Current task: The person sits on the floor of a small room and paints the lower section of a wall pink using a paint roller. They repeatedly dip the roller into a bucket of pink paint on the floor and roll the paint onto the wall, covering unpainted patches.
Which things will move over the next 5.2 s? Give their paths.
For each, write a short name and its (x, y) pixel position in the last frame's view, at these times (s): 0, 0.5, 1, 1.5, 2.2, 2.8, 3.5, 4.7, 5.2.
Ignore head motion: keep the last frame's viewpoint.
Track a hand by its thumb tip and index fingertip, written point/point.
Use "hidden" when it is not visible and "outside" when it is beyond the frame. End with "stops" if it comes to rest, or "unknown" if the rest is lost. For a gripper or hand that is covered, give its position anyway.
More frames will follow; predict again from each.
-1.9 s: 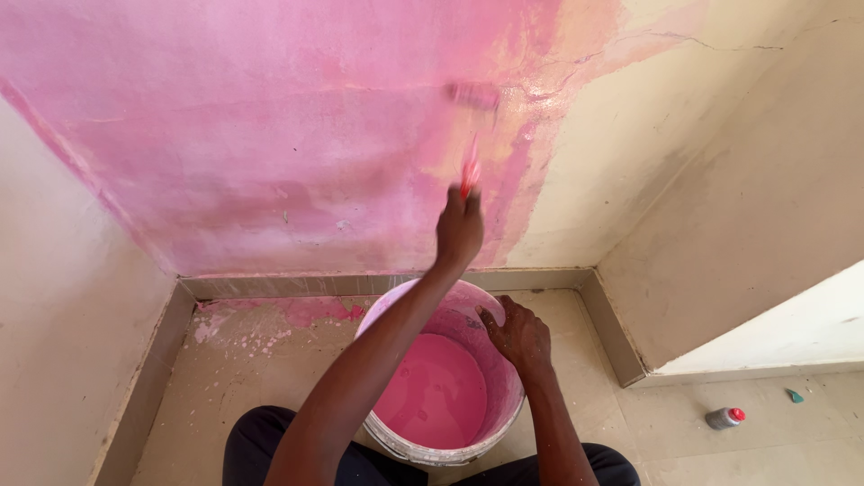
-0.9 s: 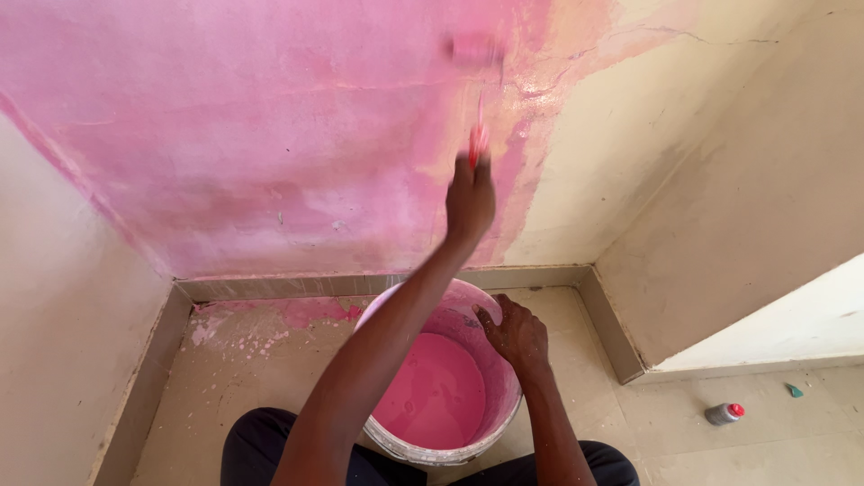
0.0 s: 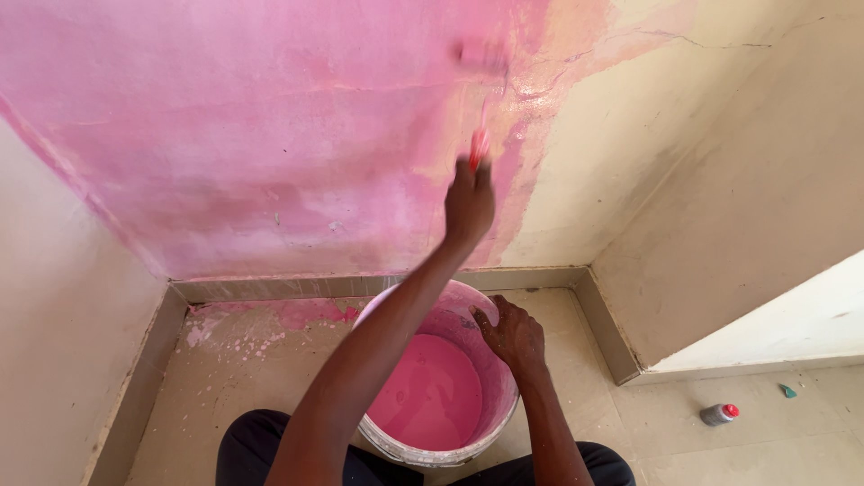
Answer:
small paint roller with red handle: (482, 108) (469, 164) (532, 79) (484, 185) (558, 17) (496, 178) (551, 77) (550, 170) (549, 177)
left hand: (485, 160)/(479, 167) (470, 207)/(465, 215) (524, 133)/(510, 144) (477, 228)/(474, 235) (552, 59)/(531, 76) (497, 216)/(490, 226) (548, 125)/(533, 141) (432, 264)/(408, 273) (441, 275)/(417, 289)
right hand: (472, 308)/(497, 299) (471, 308)/(495, 298) (471, 310)/(496, 299) (471, 312)/(495, 300) (476, 305)/(495, 299) (474, 307)/(493, 298) (475, 305)/(492, 301) (546, 209)/(567, 178) (545, 218)/(565, 190)

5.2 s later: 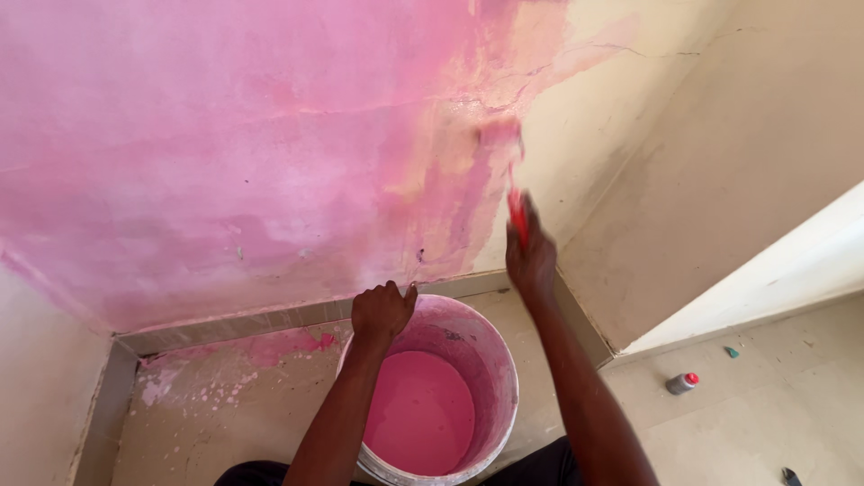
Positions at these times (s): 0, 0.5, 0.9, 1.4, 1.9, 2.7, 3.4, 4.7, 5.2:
small paint roller with red handle: (512, 181) (505, 190) (492, 228) (550, 93) (507, 199) (460, 220) (474, 153) (453, 217) (455, 181)
right hand: (511, 221)/(527, 192) (507, 229)/(522, 201) (492, 264)/(508, 239) (546, 143)/(569, 112) (510, 238)/(524, 210) (450, 266)/(474, 231) (465, 200)/(490, 164) (446, 255)/(467, 223) (448, 229)/(471, 191)

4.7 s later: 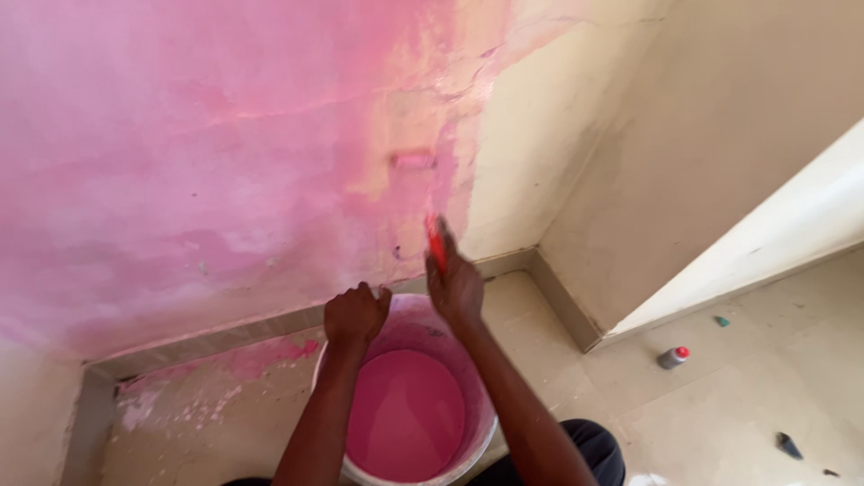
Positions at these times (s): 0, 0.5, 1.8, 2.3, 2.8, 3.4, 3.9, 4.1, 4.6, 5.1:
small paint roller with red handle: (429, 209) (426, 173) (405, 218) (406, 222) (406, 184) (408, 241) (407, 215) (404, 243) (411, 179) (408, 208)
right hand: (426, 250)/(444, 214) (425, 223)/(444, 181) (407, 258)/(419, 223) (409, 265)/(421, 227) (409, 227)/(424, 193) (413, 281)/(423, 246) (408, 259)/(423, 224) (408, 286)/(417, 248) (411, 226)/(425, 190) (409, 248)/(424, 217)

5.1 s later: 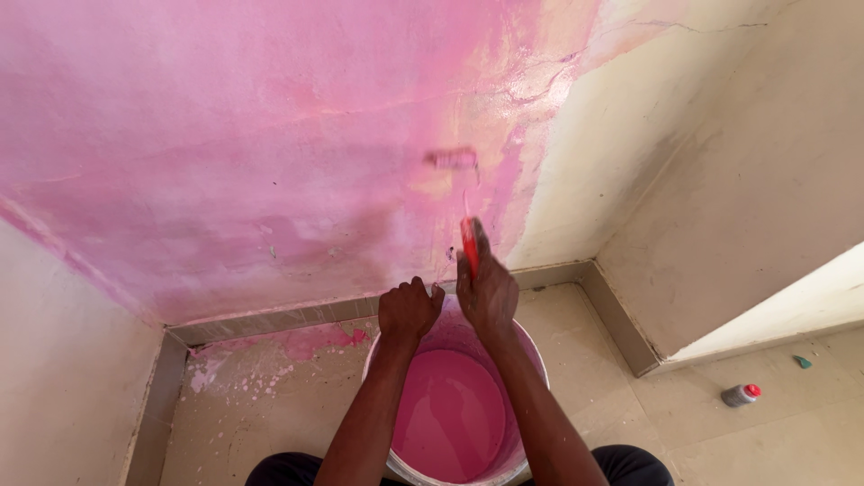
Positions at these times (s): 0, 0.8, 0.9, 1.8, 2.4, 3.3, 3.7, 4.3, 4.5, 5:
small paint roller with red handle: (464, 211) (475, 191) (482, 151) (483, 151) (475, 222) (482, 211) (488, 120) (483, 178) (481, 183) (503, 187)
right hand: (461, 250)/(480, 220) (468, 232)/(492, 200) (476, 199)/(499, 164) (479, 200)/(502, 167) (470, 260)/(487, 229) (478, 250)/(496, 216) (484, 177)/(506, 133) (482, 224)/(498, 189) (482, 228)/(497, 191) (497, 227)/(520, 197)

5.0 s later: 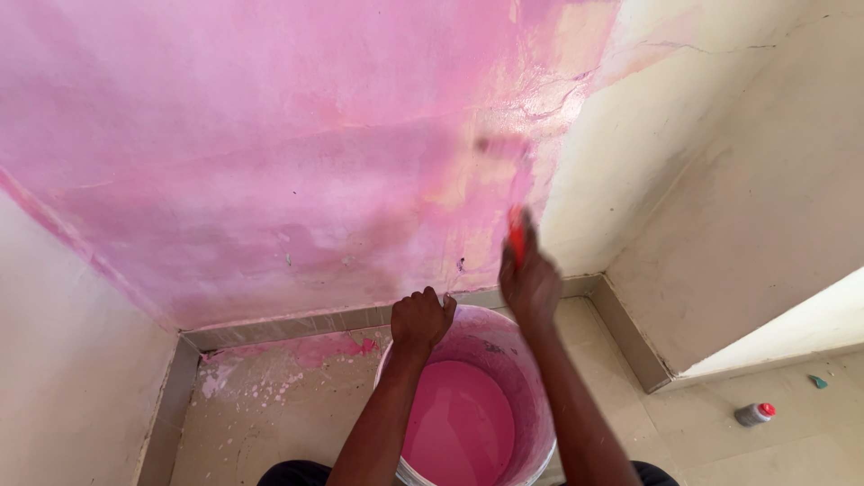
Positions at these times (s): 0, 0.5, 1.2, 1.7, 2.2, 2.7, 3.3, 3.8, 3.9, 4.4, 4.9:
small paint roller with red handle: (513, 200) (506, 247) (502, 251) (487, 268) (459, 288) (472, 218) (453, 286) (535, 169) (551, 151) (514, 227) (564, 80)
right hand: (507, 240)/(530, 210) (507, 282)/(522, 251) (505, 287)/(518, 257) (493, 300)/(502, 271) (464, 280)/(474, 281) (491, 215)/(494, 215) (453, 271)/(461, 272) (562, 192)/(562, 178) (565, 191)/(575, 168) (510, 266)/(526, 255) (550, 138)/(573, 131)

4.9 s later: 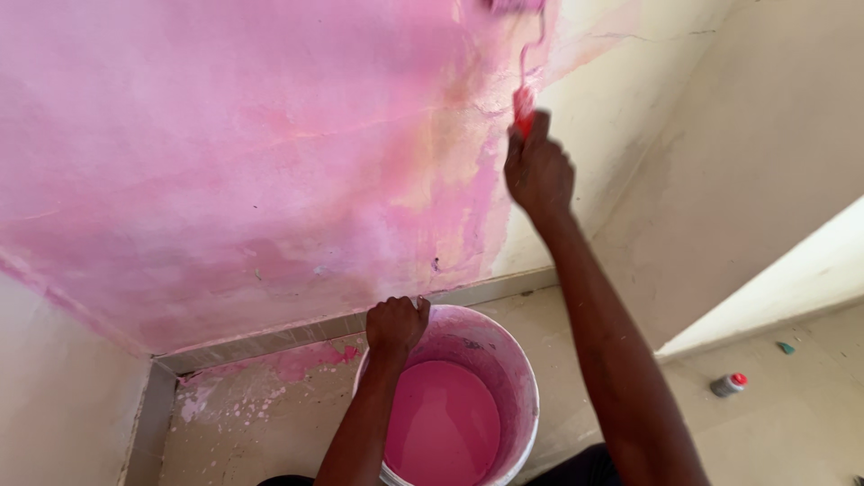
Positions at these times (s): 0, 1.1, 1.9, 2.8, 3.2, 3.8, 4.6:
small paint roller with red handle: (522, 74) (515, 152) (533, 128) (523, 178) (497, 264) (504, 276) (426, 401)
left hand: (421, 296)/(404, 322) (421, 298)/(405, 322) (420, 297)/(403, 321) (418, 300)/(401, 324) (409, 304)/(390, 325) (404, 292)/(393, 310) (417, 310)/(414, 314)
right hand: (514, 132)/(536, 123) (510, 202)/(538, 163) (531, 184)/(556, 141) (521, 223)/(544, 189) (497, 299)/(513, 268) (510, 311)/(523, 288) (433, 397)/(434, 395)

